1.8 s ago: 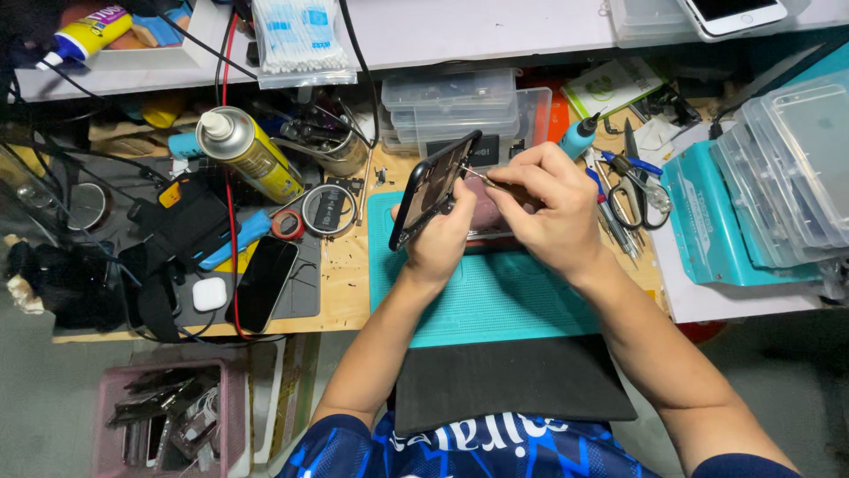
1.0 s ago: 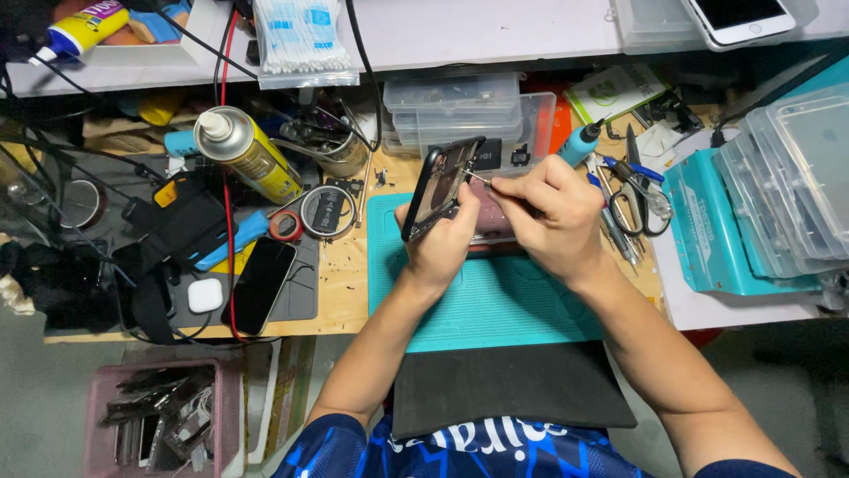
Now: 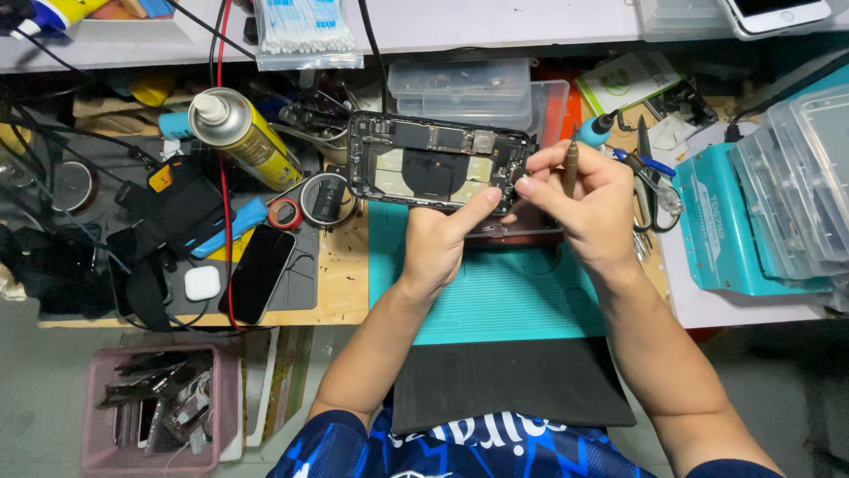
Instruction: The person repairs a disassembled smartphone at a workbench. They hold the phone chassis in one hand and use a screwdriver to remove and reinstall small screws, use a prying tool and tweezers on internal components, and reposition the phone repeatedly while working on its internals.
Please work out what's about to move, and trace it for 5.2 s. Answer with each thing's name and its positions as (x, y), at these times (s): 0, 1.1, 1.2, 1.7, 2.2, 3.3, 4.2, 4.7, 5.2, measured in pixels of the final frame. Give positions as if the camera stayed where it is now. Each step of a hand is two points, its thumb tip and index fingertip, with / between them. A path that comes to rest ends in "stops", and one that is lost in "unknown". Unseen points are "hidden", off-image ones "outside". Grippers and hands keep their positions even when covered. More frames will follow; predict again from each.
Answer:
open smartphone chassis: (439, 165) (387, 165) (374, 179) (390, 177) (427, 163) (450, 168) (456, 148) (494, 221) (503, 217)
gold precision screwdriver: (570, 169) (570, 147) (571, 144) (555, 131) (547, 137) (592, 136) (559, 138) (538, 149) (560, 154)
small black and silver camera module: (528, 146) (528, 146) (528, 146) (528, 146) hidden (549, 156) (522, 150) (495, 169) (502, 173)
left hand: (492, 195)/(497, 172) (441, 190)/(432, 167) (429, 200)/(421, 180) (414, 188)/(422, 175) (446, 176)/(442, 160) (443, 172)/(455, 158) (429, 190)/(467, 154) (471, 206)/(476, 187) (477, 203)/(471, 153)
right hand: (526, 186)/(533, 169) (547, 146)/(542, 149) (554, 146)/(566, 144) (535, 147)/(544, 120) (539, 150)/(550, 141) (563, 152)/(557, 146) (532, 140)/(527, 144) (507, 161)/(505, 162) (518, 167)/(517, 156)

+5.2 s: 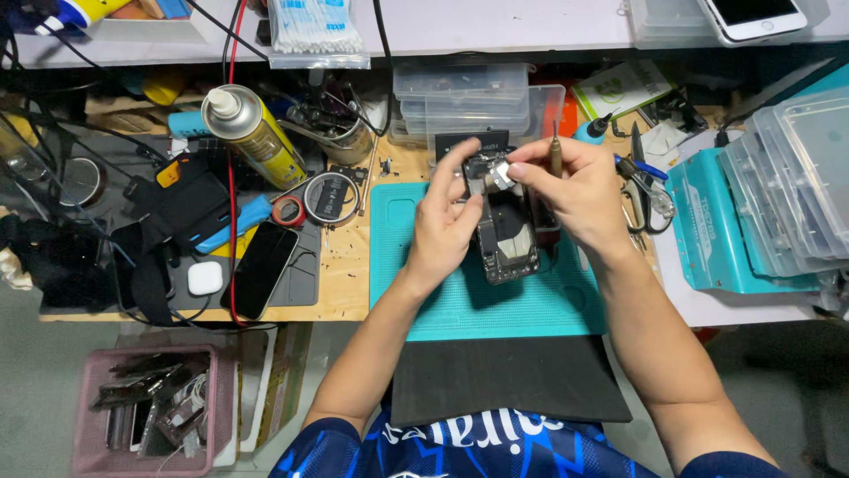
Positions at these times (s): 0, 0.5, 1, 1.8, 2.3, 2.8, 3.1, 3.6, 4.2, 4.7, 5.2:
gold precision screwdriver: (556, 157) (542, 168) (542, 175) (543, 187) (538, 187) (525, 211) (524, 215) (513, 219) (510, 232) (583, 176) (577, 176)
small black and silver camera module: (500, 175) (487, 185) (487, 186) (491, 176) (490, 174) (484, 175) (483, 177) (480, 179) (478, 181) (470, 177) (481, 180)
left hand: (476, 204)/(471, 155) (481, 189)/(484, 192) (476, 189)/(479, 195) (490, 202)/(479, 145) (493, 205)/(486, 153) (483, 195)/(483, 160) (482, 193)/(479, 158) (478, 192)/(479, 163) (475, 190)/(474, 166) (467, 183)/(467, 165) (477, 189)/(478, 170)
right hand: (516, 169)/(515, 158) (501, 179)/(506, 176) (508, 188)/(509, 176) (512, 184)/(514, 170) (510, 181)/(510, 165) (502, 184)/(507, 176) (500, 184)/(505, 178) (496, 187)/(501, 183) (493, 192)/(496, 186) (526, 180)/(534, 144) (509, 198)/(509, 165)

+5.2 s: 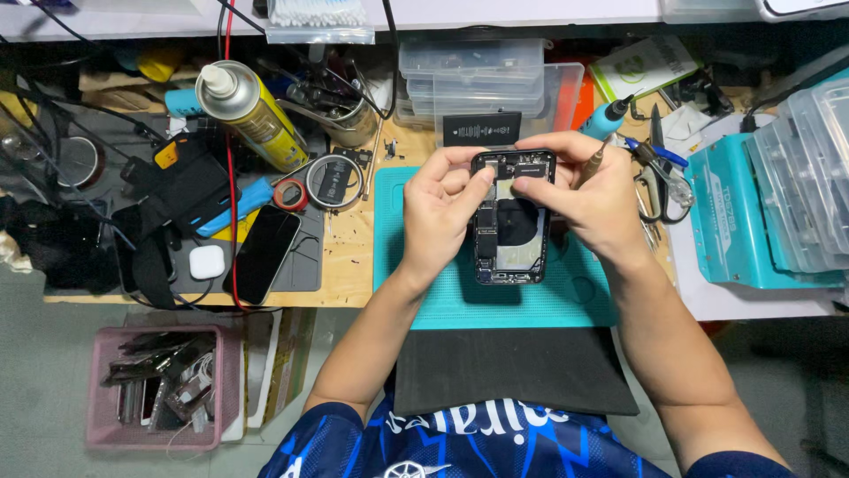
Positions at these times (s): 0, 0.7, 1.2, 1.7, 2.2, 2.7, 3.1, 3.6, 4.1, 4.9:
gold precision screwdriver: (593, 162) (539, 203) (595, 165) (614, 167) (528, 228) (545, 224) (542, 227) (530, 236) (526, 227) (552, 214)
left hand: (486, 174)/(487, 154) (495, 191)/(489, 148) (492, 191)/(484, 141) (492, 192)/(483, 141) (491, 185)/(486, 136) (486, 181)/(482, 139) (486, 179)/(486, 142) (485, 177)/(485, 143) stops
right hand: (520, 184)/(521, 149) (509, 174)/(515, 161) (545, 142)/(550, 140) (558, 145)/(563, 146) (514, 180)/(510, 169) (511, 178)/(524, 164) (508, 181)/(515, 169) (510, 181)/(510, 172) (506, 181)/(505, 166) (510, 179)/(530, 158)

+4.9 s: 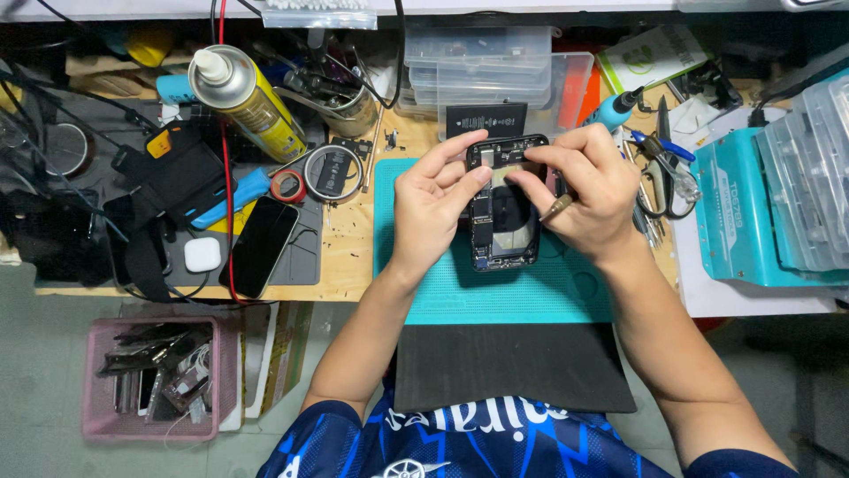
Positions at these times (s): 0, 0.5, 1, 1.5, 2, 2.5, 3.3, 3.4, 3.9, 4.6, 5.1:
open smartphone chassis: (505, 203) (502, 207) (500, 229) (496, 236) (497, 233) (507, 226) (493, 215) (495, 214) (491, 214) (482, 186) (408, 174)
gold precision screwdriver: (556, 208) (588, 205) (595, 196) (596, 198) (599, 200) (615, 211) (527, 219) (521, 216) (526, 212) (623, 136) (551, 116)
small black and silver camera module: (486, 157) (479, 171) (487, 174) (488, 171) (491, 176) (492, 170) (493, 161) (492, 156) (492, 155) hidden hidden
left hand: (487, 173)/(485, 129) (478, 180)/(479, 159) (484, 185)/(473, 186) (482, 183)/(471, 187) (485, 188)/(476, 189) (484, 199)/(484, 185) (489, 185)/(487, 159) (490, 189)/(487, 154) (490, 182)/(487, 153) (479, 150)/(483, 125) (405, 140)/(404, 114)
right hand: (514, 172)/(535, 151) (517, 187)/(553, 146) (522, 194)/(530, 162) (523, 198)/(531, 167) (524, 201)/(535, 171) (534, 207)/(547, 181) (503, 173)/(512, 160) (505, 168)/(511, 159) (505, 170)/(517, 152) (600, 129)/(611, 133) (541, 125)/(556, 109)

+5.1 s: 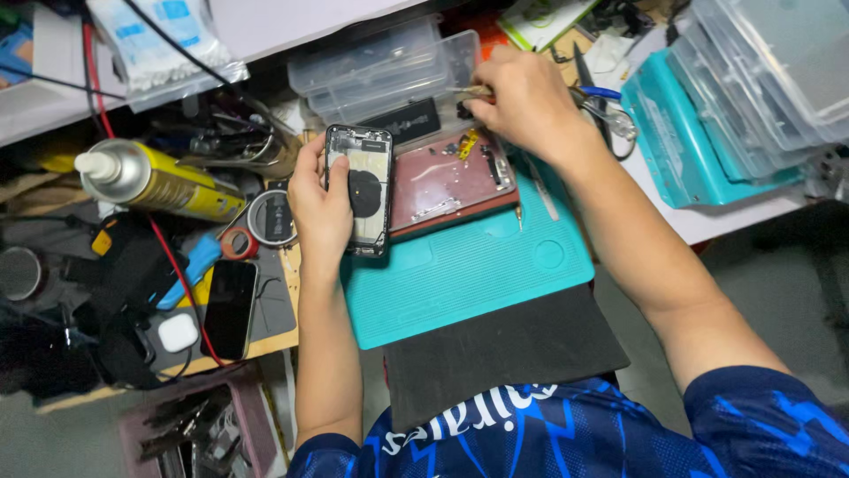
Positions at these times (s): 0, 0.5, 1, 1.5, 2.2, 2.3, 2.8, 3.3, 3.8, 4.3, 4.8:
open smartphone chassis: (357, 190) (354, 199) (346, 205) (360, 200) (371, 203) (388, 195) (484, 159) (498, 174) (499, 170) (493, 167) (490, 167)
gold precision screwdriver: (474, 92) (491, 127) (456, 110) (464, 110) (448, 116) (472, 103) (554, 90) (572, 101) (577, 98) (570, 88) (565, 92)
left hand: (342, 158)/(333, 133) (332, 170)/(316, 145) (321, 185)/(302, 159) (335, 178)/(305, 143) (364, 184)/(356, 168) (384, 175)/(378, 157) (481, 151)/(472, 131) (494, 159)/(488, 148) (499, 157)/(490, 142) (491, 155)/(484, 132) (483, 154)/(478, 143)
right hand: (467, 103)/(477, 83) (484, 110)/(454, 101) (445, 122)/(445, 108) (452, 118)/(449, 109) (445, 121)/(442, 105) (471, 113)/(471, 92) (556, 102)/(564, 71) (571, 117)/(581, 83) (572, 111)/(587, 82) (562, 97)/(577, 66) (549, 101)/(562, 74)

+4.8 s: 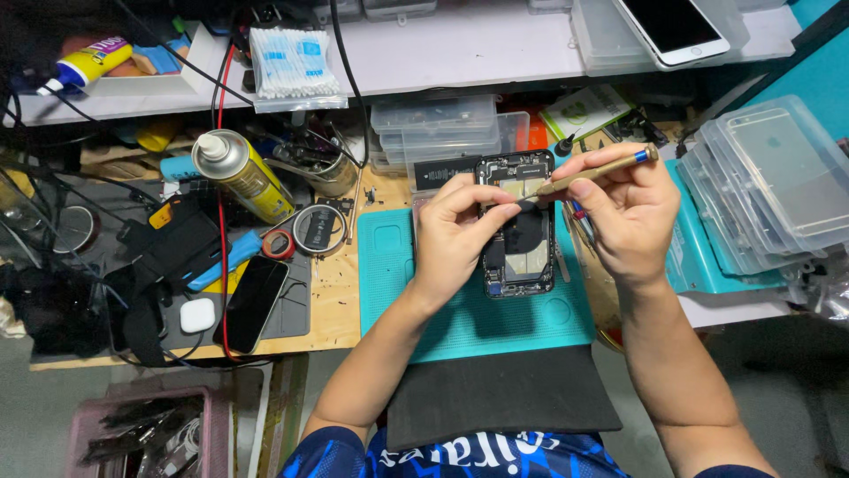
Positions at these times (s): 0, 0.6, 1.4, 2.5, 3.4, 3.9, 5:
open smartphone chassis: (517, 223) (513, 222) (507, 219) (500, 211) (498, 211) (500, 212) (498, 231)
gold precision screwdriver: (590, 174) (583, 173) (573, 176) (556, 187) (543, 187) (543, 191) (560, 183)
left hand: (514, 212)/(510, 201) (511, 210)/(506, 199) (508, 209)/(499, 196) (489, 202)/(480, 171) (491, 204)/(479, 168) (492, 206)/(480, 170) (490, 203)/(488, 195)
right hand: (576, 179)/(590, 160) (570, 180)/(587, 160) (564, 180)/(581, 163) (538, 189)/(577, 173) (525, 187)/(564, 175) (525, 192)/(562, 179) (548, 183)/(583, 155)

